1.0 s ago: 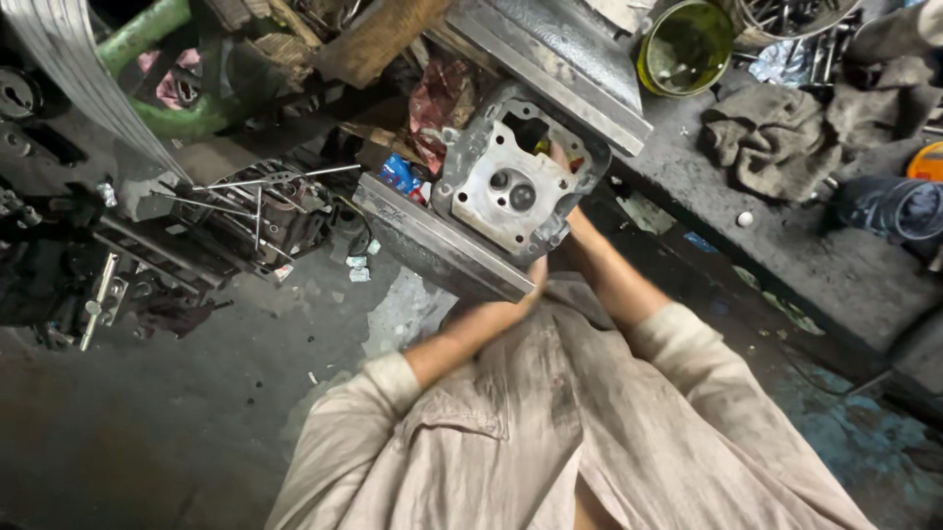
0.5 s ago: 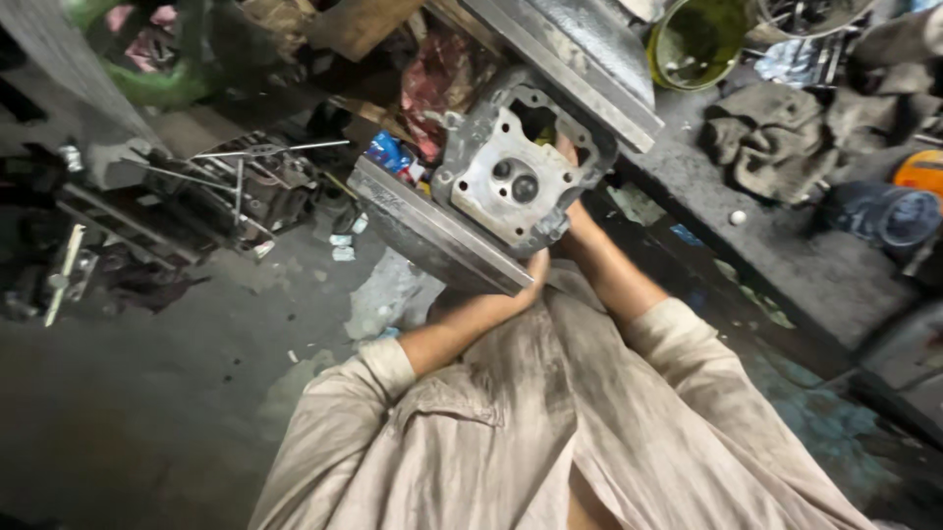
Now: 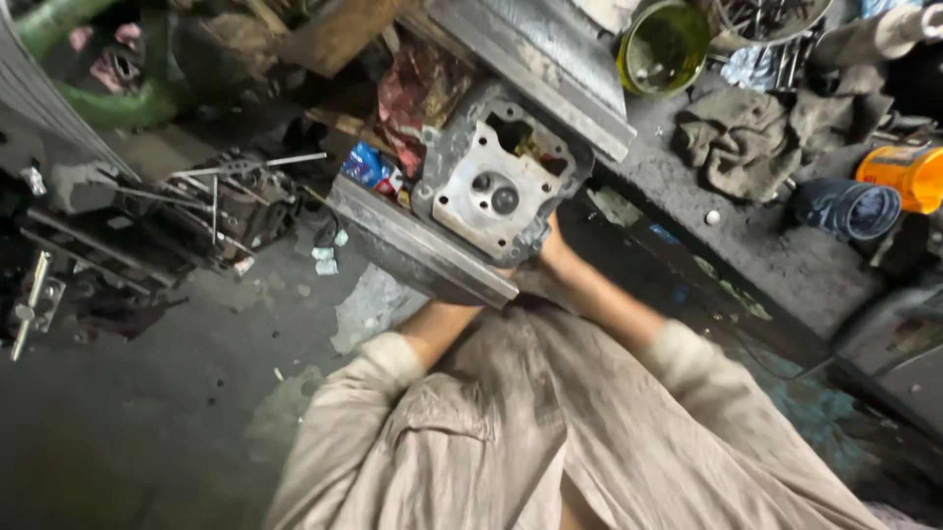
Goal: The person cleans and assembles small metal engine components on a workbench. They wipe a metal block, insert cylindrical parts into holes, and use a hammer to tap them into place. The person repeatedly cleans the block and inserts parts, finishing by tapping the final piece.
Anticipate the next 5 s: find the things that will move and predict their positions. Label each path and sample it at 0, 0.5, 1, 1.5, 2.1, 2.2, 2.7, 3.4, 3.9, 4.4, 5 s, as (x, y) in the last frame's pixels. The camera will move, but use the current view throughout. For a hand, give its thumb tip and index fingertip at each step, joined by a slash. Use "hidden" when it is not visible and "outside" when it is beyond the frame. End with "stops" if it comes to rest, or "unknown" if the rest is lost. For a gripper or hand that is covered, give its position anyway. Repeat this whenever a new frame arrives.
right hand: (512, 184)/(501, 170) (517, 201)/(506, 192) (517, 184)/(505, 169) (518, 176)/(505, 162) (519, 188)/(506, 176) (515, 203)/(502, 192) (513, 195)/(498, 186) (540, 242)/(491, 204) (554, 227)/(527, 205) (530, 228)/(517, 192) (701, 232)/(707, 219)

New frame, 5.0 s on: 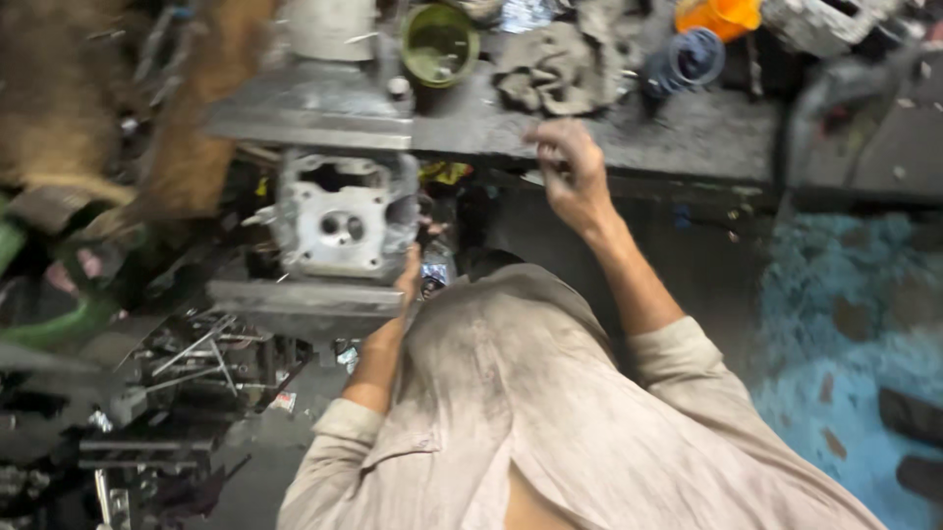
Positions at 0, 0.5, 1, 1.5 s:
right hand: (548, 149)/(536, 136) (697, 102)/(703, 73) (692, 89)/(698, 66) (761, 93)/(672, 68)

